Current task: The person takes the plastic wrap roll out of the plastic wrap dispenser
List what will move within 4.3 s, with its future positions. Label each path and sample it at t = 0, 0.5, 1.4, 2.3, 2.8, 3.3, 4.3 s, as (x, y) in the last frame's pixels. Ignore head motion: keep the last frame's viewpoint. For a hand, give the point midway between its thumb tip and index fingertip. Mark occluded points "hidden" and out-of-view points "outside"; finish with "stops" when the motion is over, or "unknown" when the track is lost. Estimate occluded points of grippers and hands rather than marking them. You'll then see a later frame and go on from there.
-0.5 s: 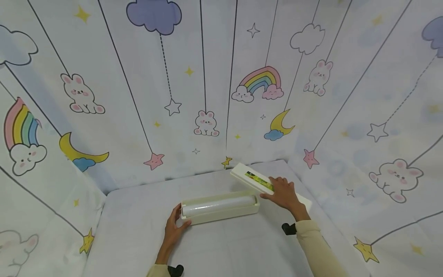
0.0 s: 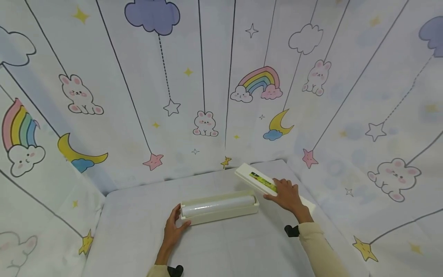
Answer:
white dispenser lid with green label: (274, 189) (279, 191) (286, 195) (291, 202) (292, 206) (291, 211) (291, 214)
right hand: (271, 189) (275, 191) (283, 194) (287, 202) (287, 206) (287, 210) (287, 214)

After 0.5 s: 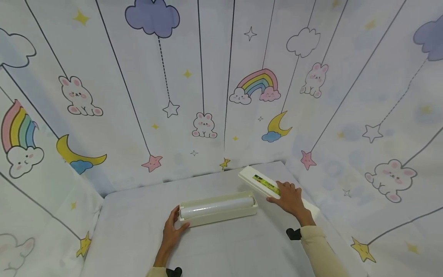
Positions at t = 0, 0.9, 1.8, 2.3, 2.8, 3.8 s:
white dispenser lid with green label: (278, 192) (285, 196) (289, 203) (290, 207) (290, 212) (290, 215)
right hand: (274, 192) (282, 195) (286, 203) (286, 207) (285, 211) (285, 215)

